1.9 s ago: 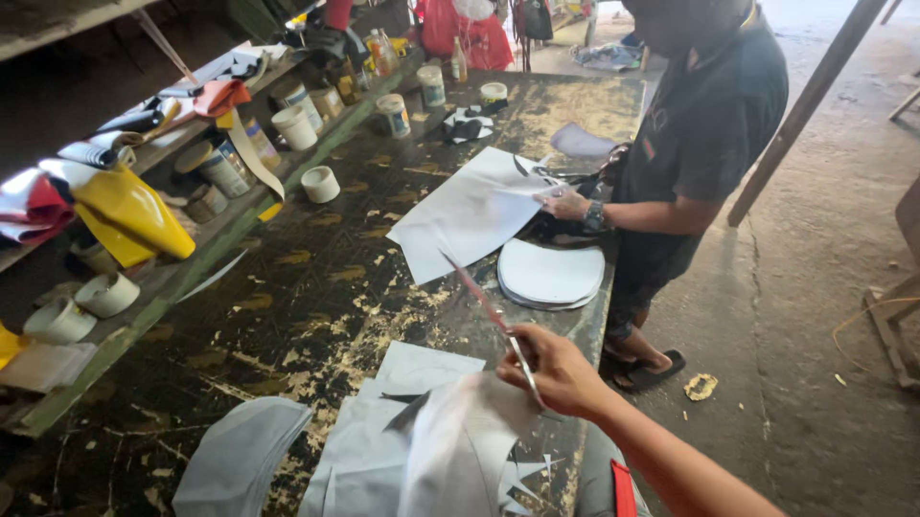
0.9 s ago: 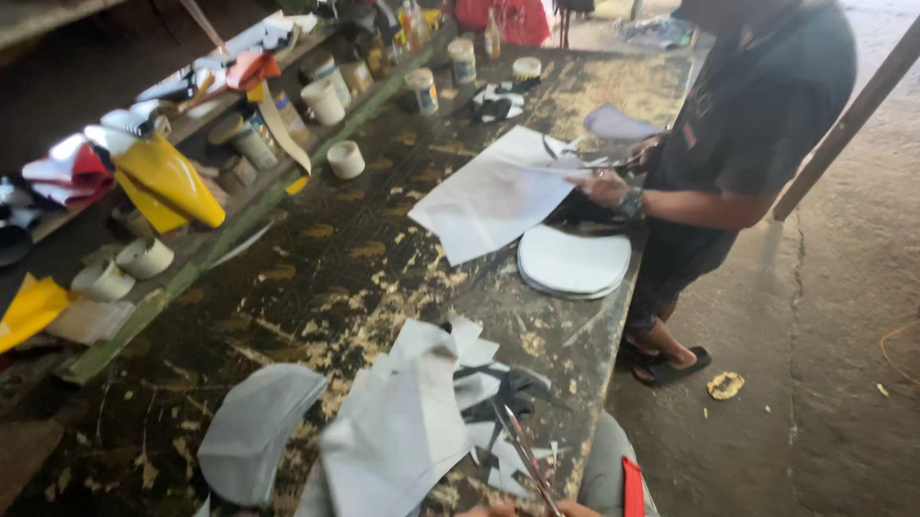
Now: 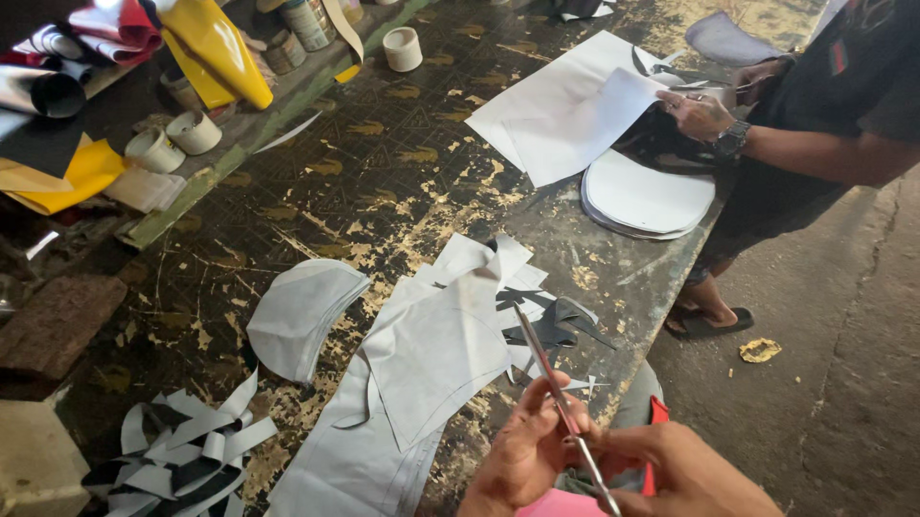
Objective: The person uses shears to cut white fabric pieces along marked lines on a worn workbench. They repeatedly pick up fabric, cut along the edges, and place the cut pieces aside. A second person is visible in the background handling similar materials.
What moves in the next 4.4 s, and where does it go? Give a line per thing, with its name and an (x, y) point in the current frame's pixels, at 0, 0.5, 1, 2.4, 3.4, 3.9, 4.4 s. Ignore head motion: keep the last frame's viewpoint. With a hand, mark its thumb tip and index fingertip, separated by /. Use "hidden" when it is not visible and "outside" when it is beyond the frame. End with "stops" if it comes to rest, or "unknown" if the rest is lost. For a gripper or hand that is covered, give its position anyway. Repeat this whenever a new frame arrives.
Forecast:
metal shears with red blades: (566, 415) (552, 422) (558, 432) (635, 441) (624, 453) (599, 434) (573, 399)
white fabric piece with marked outline: (436, 355) (436, 355) (436, 355) (436, 355) (429, 320) (460, 254) (453, 257)
left hand: (549, 413)/(565, 379) (535, 415)/(550, 385) (552, 442)/(573, 422) (488, 380)/(497, 382) (456, 351)/(471, 350) (481, 309)/(485, 300) (515, 331)/(518, 326)
right hand: (605, 494)/(571, 451) (578, 429)/(573, 397) (579, 452)/(580, 441) (636, 515)/(629, 456) (607, 512)/(613, 459) (599, 493)/(594, 452) (588, 482)/(563, 429)

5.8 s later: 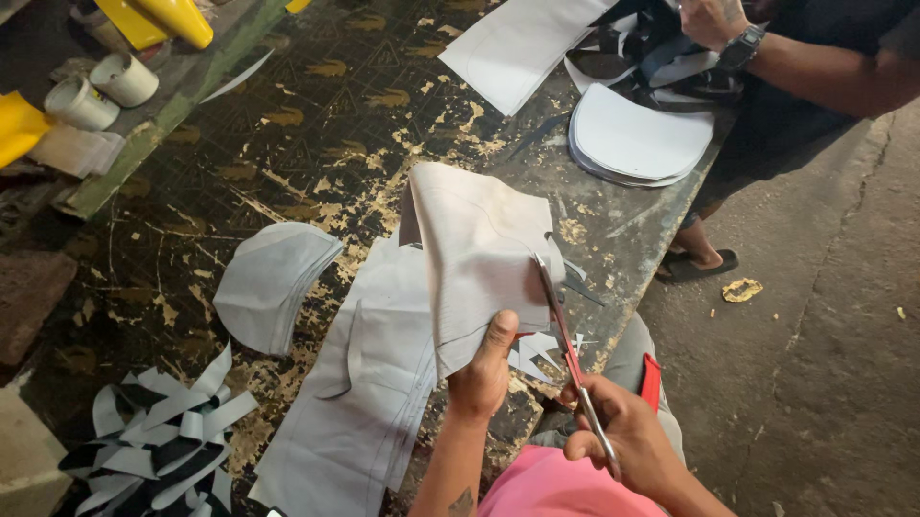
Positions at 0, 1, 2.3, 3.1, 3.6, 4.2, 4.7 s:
metal shears with red blades: (572, 362) (580, 353) (591, 358) (575, 352) (574, 354) (585, 361) (581, 353)
white fabric piece with marked outline: (482, 258) (512, 281) (506, 292) (483, 301) (476, 306) (474, 317) (449, 313)
left hand: (504, 316)/(498, 280) (534, 349)/(529, 310) (518, 372)/(516, 340) (473, 368)/(462, 321) (456, 355)/(440, 311) (469, 392)/(463, 350) (443, 380)/(440, 342)
right hand: (560, 445)/(565, 403) (569, 428)/(568, 388) (597, 454)/(566, 376) (556, 443)/(562, 390) (554, 448)/(564, 397) (572, 448)/(571, 387) (568, 437)/(567, 386)

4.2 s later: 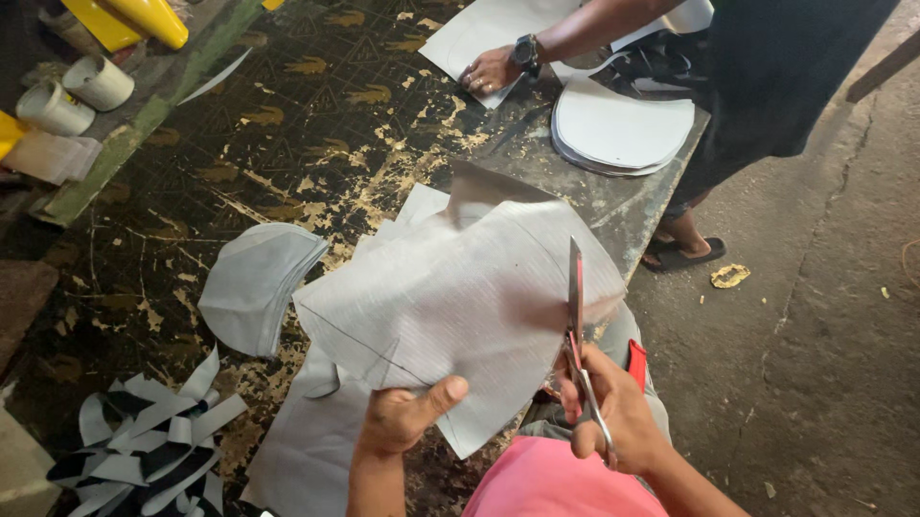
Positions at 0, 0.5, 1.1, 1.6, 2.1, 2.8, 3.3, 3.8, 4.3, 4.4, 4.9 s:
metal shears with red blades: (574, 349) (569, 341) (555, 351) (563, 355) (563, 349) (546, 347) (557, 346) (552, 343) (548, 347) stops
white fabric piece with marked outline: (460, 309) (434, 305) (408, 304) (412, 296) (417, 307) (384, 305) (428, 332) (415, 333) (415, 337) (414, 337) (414, 308)
left hand: (456, 385)/(449, 342) (429, 374)/(426, 335) (394, 372)/(392, 322) (397, 370)/(389, 342) (394, 381)/(390, 331) (357, 382)/(350, 318) (386, 405)/(390, 330) (367, 404)/(376, 333) (363, 406)/(372, 329) (361, 403)/(370, 326) (357, 343)/(363, 340)
right hand: (561, 436)/(560, 375) (558, 426)/(557, 374) (544, 441)/(553, 387) (565, 460)/(548, 379) (550, 445)/(555, 386) (542, 444)/(545, 388) (554, 449)/(546, 371) (545, 441)/(544, 375) (542, 440)/(545, 378) (540, 441)/(545, 380) (539, 440)/(546, 390)

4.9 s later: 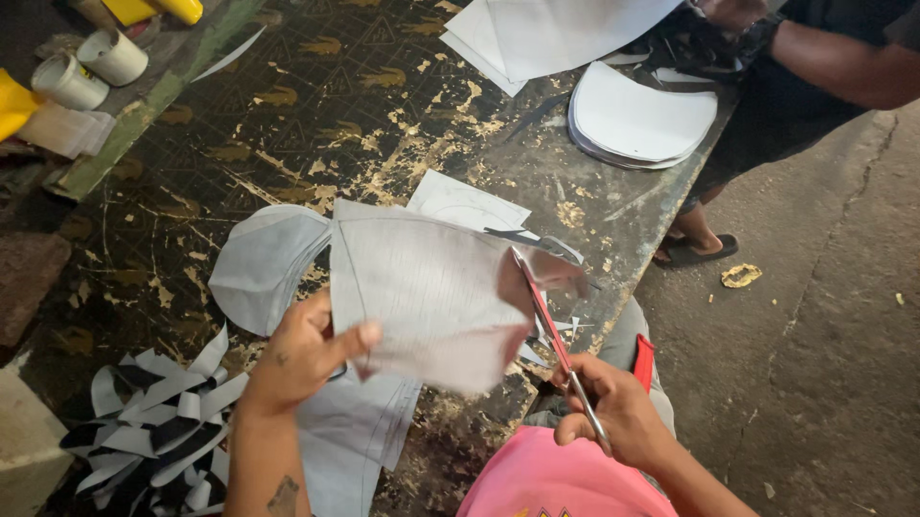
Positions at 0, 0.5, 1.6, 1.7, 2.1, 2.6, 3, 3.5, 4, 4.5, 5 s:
metal shears with red blades: (559, 349) (563, 354) (552, 358) (552, 358) (560, 366) (559, 363) (555, 357) (562, 358) (563, 356) (552, 356) (586, 353)
white fabric piece with marked outline: (428, 299) (446, 326) (414, 315) (412, 318) (432, 345) (431, 338) (420, 341) (429, 384) (425, 382) (411, 385) (404, 307)
left hand: (371, 331)/(376, 329) (399, 298)/(404, 289) (383, 282)/(371, 263) (380, 281)/(375, 261) (409, 299)/(421, 273) (420, 301)/(423, 269) (415, 302)/(412, 247) (452, 337)/(470, 313) (453, 339)/(474, 309) (436, 340)/(464, 301) (406, 352)/(401, 346)
right hand: (549, 437)/(557, 387) (574, 456)/(552, 379) (547, 452)/(552, 396) (550, 454)/(551, 396) (573, 466)/(551, 385) (558, 454)/(551, 386) (550, 448)/(555, 393) (572, 466)/(549, 381) (566, 453)/(554, 385) (550, 445)/(556, 395) (572, 424)/(581, 393)

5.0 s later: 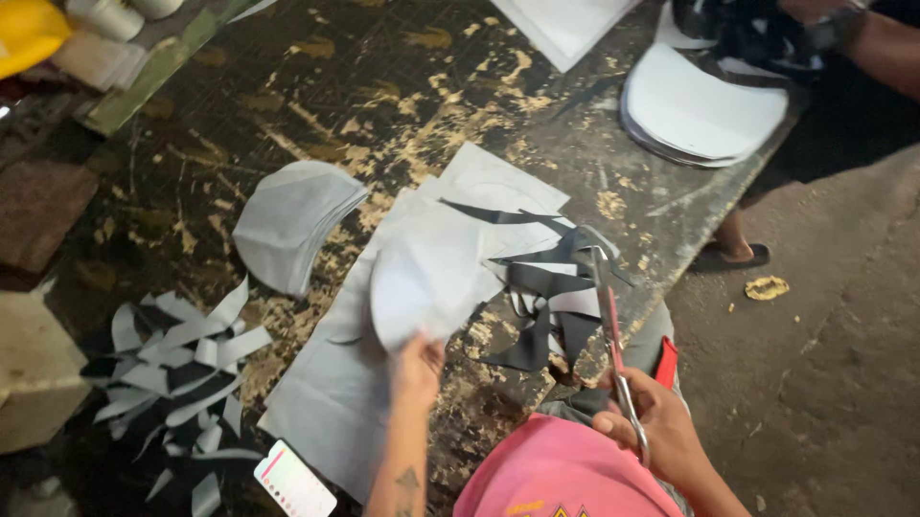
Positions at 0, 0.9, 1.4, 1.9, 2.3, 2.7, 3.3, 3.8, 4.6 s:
metal shears with red blades: (615, 352) (601, 367) (603, 385) (592, 372) (591, 373) (589, 365) (589, 363) (610, 376) (602, 361)
white fabric piece with marked outline: (427, 280) (468, 287) (474, 264) (485, 283) (485, 284) (480, 281) (475, 282) (503, 308) (493, 296)
left hand: (424, 325)/(419, 319) (453, 316)/(466, 326) (517, 305)/(521, 290) (533, 319)/(540, 319) (532, 317)/(540, 320) (529, 313)/(537, 320) (522, 322)/(520, 314) (474, 335)/(478, 307) (478, 337)/(481, 312)
right hand: (594, 423)/(603, 391) (591, 434)/(600, 405) (594, 465)/(588, 394) (596, 465)/(576, 381) (593, 466)/(575, 381) (587, 452)/(579, 392) (577, 443)/(585, 398) (616, 473)/(596, 395) (589, 447)/(593, 398)

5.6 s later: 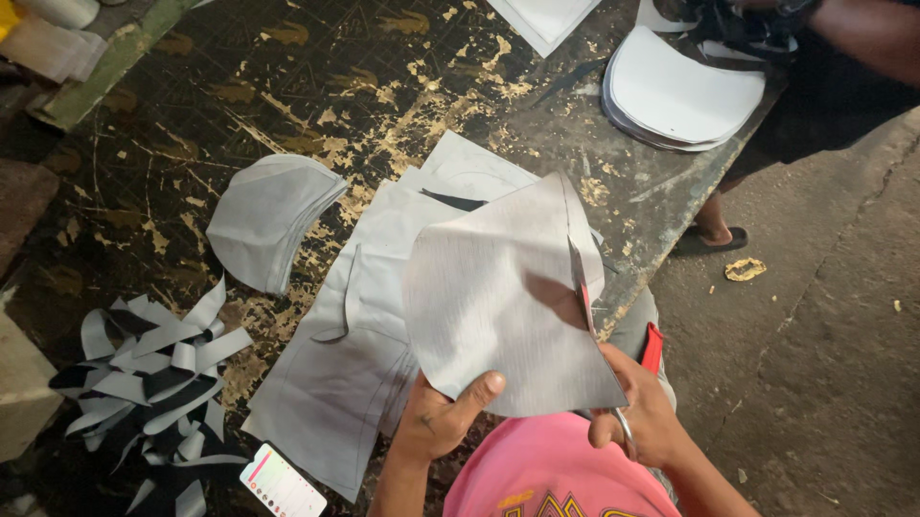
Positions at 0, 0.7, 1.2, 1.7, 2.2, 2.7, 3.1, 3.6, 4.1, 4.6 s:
metal shears with red blades: (591, 330) (589, 316) (589, 295) (589, 281) (596, 335) (569, 365) (575, 360) (575, 363) (574, 359) (570, 351)
white fabric piece with marked outline: (503, 304) (509, 305) (515, 306) (517, 309) (516, 332) (498, 361) (516, 323) (496, 350) stops
left hand: (496, 378)/(493, 352) (508, 384)/(506, 356) (524, 387)/(517, 366) (530, 402)/(519, 378) (529, 422)/(522, 394) (393, 343)/(445, 316) (499, 361)/(505, 324) (481, 362)/(508, 289) (485, 359)/(509, 269) (486, 360)/(510, 269)
right hand: (600, 434)/(574, 360) (589, 409)/(576, 370) (594, 411)/(593, 407) (592, 409)/(593, 388) (585, 418)/(596, 351) (598, 468)/(579, 400) (602, 457)/(573, 398) (592, 463)/(568, 368) (570, 456)/(565, 377) (560, 440)/(570, 383)

